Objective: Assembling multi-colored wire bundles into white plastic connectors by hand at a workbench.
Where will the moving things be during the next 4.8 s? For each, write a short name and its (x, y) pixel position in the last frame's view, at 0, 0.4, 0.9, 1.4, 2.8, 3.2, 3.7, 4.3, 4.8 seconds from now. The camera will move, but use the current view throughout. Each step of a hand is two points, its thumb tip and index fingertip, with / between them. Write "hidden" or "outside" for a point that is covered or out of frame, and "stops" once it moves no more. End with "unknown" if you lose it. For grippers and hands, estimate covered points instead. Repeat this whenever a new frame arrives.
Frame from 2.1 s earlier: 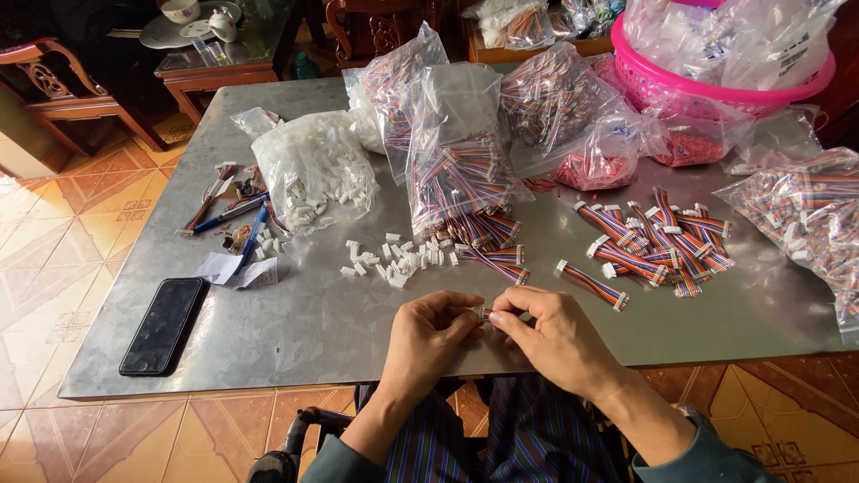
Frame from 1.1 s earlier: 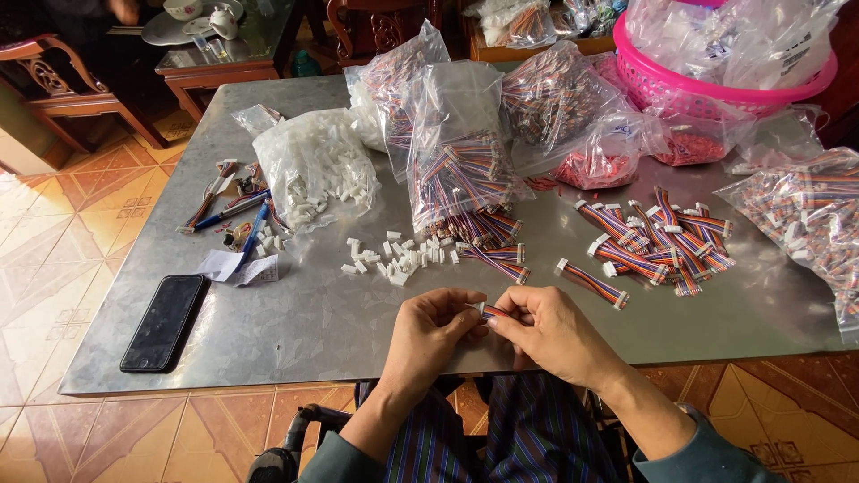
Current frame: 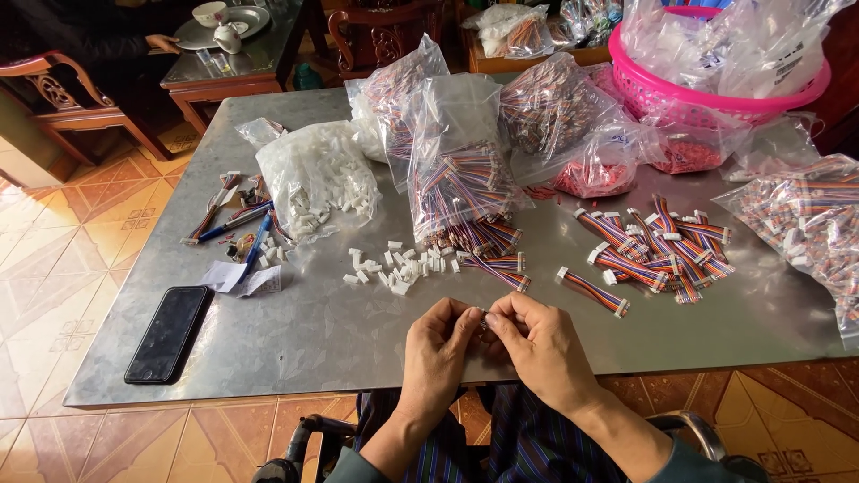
multicolored wire bundle: (499, 327) (497, 326) (500, 326) (606, 260) stops
multicolored wire bundle: (501, 272) (501, 272) (501, 272) (503, 272) (494, 318) (502, 330) (498, 360) (510, 368) (492, 331)
white plastic connector: (483, 317) (481, 312) (486, 311) hidden (572, 265) stops
left hand: (479, 309)/(477, 331) (471, 306)/(473, 326) (478, 309)/(473, 332) (487, 319)/(492, 317) (497, 349)/(485, 314) (504, 358)/(488, 306) (494, 327)/(491, 331) (502, 328)/(493, 337) (476, 312)/(471, 325)
right hand: (487, 317)/(488, 332) (483, 314)/(483, 330) (486, 321)/(485, 338) (516, 285)/(539, 285) (484, 333)/(484, 333) (493, 319)/(494, 324) (480, 341)/(487, 356) (490, 342)/(512, 362) (485, 322)/(482, 331)

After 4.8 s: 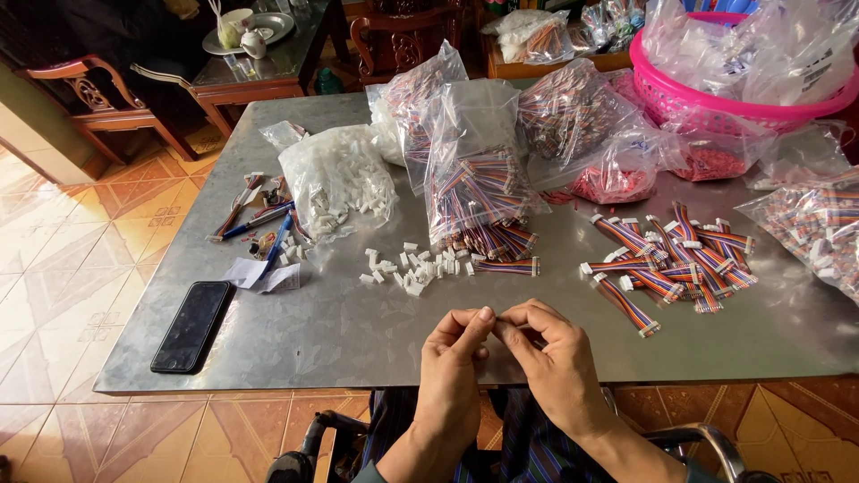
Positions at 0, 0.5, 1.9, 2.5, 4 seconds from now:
multicolored wire bundle: (505, 333) (530, 305) (515, 317) (519, 320) (526, 331)
white plastic connector: (413, 288) hidden (491, 309) (495, 313) (499, 326)
left hand: (489, 313)/(484, 326) (422, 304)/(416, 304) (483, 305)/(492, 299) (488, 308)/(499, 301) (492, 331)/(504, 321)
right hand: (498, 324)/(495, 332) (526, 306)/(523, 317) (508, 317)/(503, 325) (510, 319)/(510, 331) (513, 330)/(516, 345)

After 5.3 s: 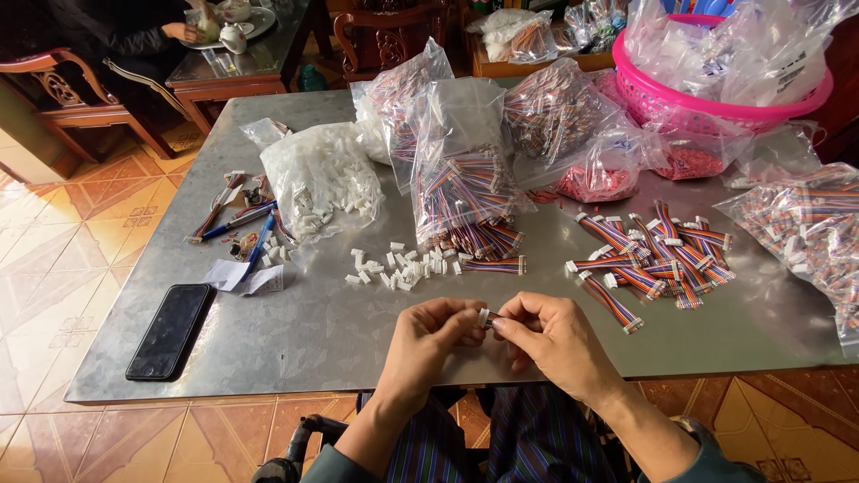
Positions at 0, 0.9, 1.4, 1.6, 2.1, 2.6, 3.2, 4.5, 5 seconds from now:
multicolored wire bundle: (507, 322) (503, 328) (498, 328) (564, 285) (586, 286) stops
multicolored wire bundle: (494, 266) (494, 266) (494, 266) (494, 266) (494, 289) (499, 305) (506, 331) (502, 316) (511, 312)
white plastic connector: (483, 318) (486, 316) (485, 315) (540, 278) (554, 265) stops
white plastic connector: (352, 279) (352, 279) (352, 279) (352, 279) (352, 279) (352, 279) (352, 279) (352, 279) (410, 293)
left hand: (477, 313)/(487, 309) (477, 307)/(475, 332) (478, 310)/(476, 335) (474, 300)/(480, 291) (474, 307)/(467, 308) (493, 337)/(494, 346) (507, 355)/(503, 369) (468, 323)/(454, 285) (352, 285)/(350, 283)
right hand: (494, 322)/(499, 338) (487, 320)/(489, 336) (486, 325)/(490, 342) (541, 287)/(553, 285) (506, 300)/(496, 299) (490, 324)/(497, 321) (498, 320)/(500, 325) (498, 322)/(492, 327) (500, 314)/(502, 325)

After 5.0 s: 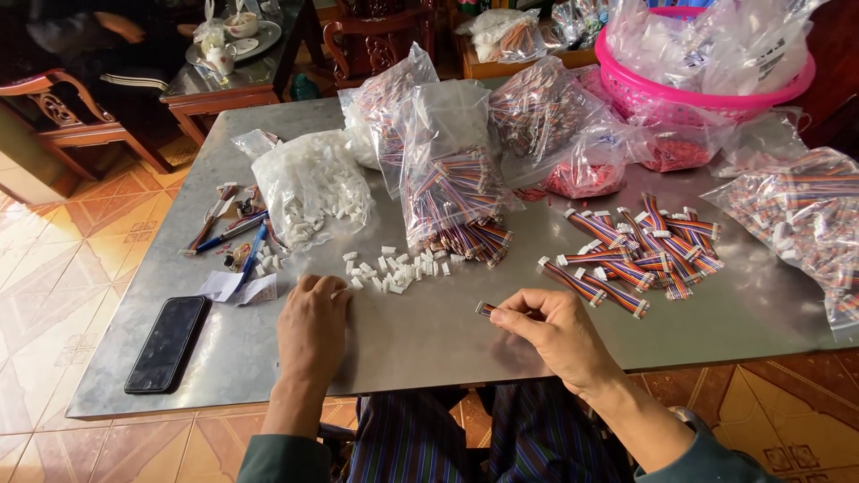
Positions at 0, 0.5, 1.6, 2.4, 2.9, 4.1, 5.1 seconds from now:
white plastic connector: (400, 297) (465, 310) (471, 318) (478, 322) (477, 322) (474, 316) (480, 308)
left hand: (346, 292)/(344, 290) (461, 309)/(465, 305) (468, 312)/(473, 307) (473, 320)/(479, 311) (473, 324)/(480, 315) (470, 311)/(472, 333) (480, 307)/(482, 325)
right hand: (491, 315)/(494, 326) (490, 318)/(484, 325) (490, 319)/(495, 338) (492, 324)/(490, 334) (488, 330)/(493, 344) (480, 323)/(479, 337) (483, 321)/(487, 338)

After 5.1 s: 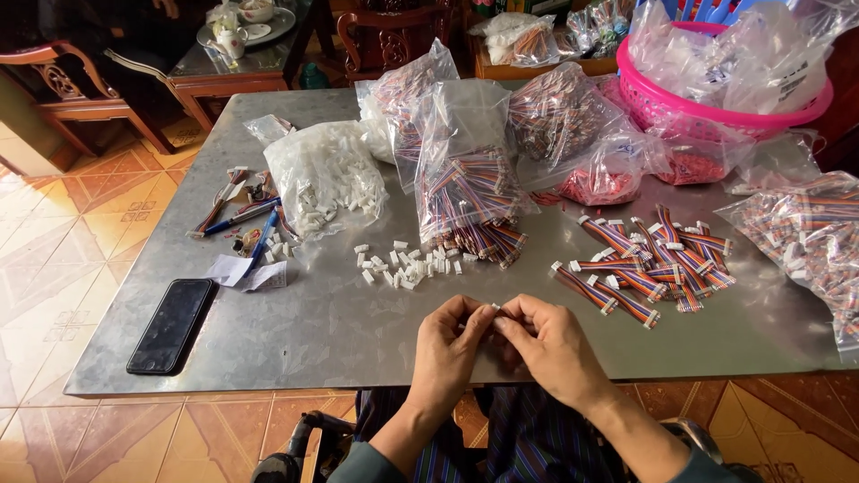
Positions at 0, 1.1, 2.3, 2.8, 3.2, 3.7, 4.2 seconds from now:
multicolored wire bundle: (510, 319) (629, 311) stops
multicolored wire bundle: hidden (483, 256) (504, 362) (493, 337) (510, 311) (508, 316) (509, 321)
white plastic connector: (495, 307) hidden (590, 301) stops
white plastic connector: (368, 276) (368, 276) (368, 276) (368, 276) (398, 283) (440, 292) (481, 307)
left hand: (492, 306)/(494, 324) (478, 295)/(471, 283) (490, 332)/(490, 329) (482, 320)/(481, 328) (369, 273)/(359, 277) (443, 300)/(442, 288) (474, 309)/(485, 297)
right hand: (494, 321)/(498, 338) (486, 274)/(484, 276) (483, 339)/(483, 357) (483, 328)/(474, 338) (506, 316)/(502, 324) (497, 312)/(499, 329) (498, 320)/(494, 329)

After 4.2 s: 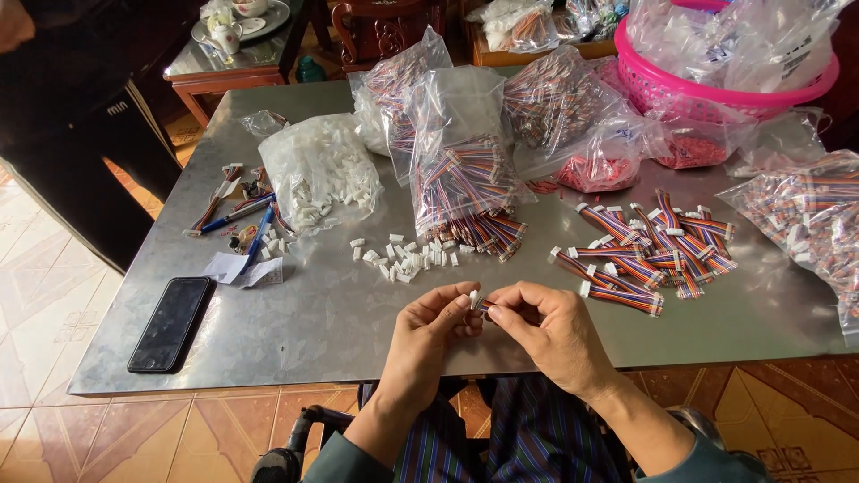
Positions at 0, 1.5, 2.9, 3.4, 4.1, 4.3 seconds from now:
white plastic connector: (474, 298) (485, 316) (481, 314) stops
left hand: (467, 300)/(479, 288) (481, 321)/(489, 303) (476, 315)/(485, 304) (476, 315)/(488, 305) (476, 303)/(482, 316) (474, 299)/(478, 322)
right hand: (492, 310)/(489, 319) (497, 322)/(504, 338) (491, 326)/(500, 338) (489, 324)/(491, 338) (487, 318)/(486, 331) (486, 318)/(485, 334)

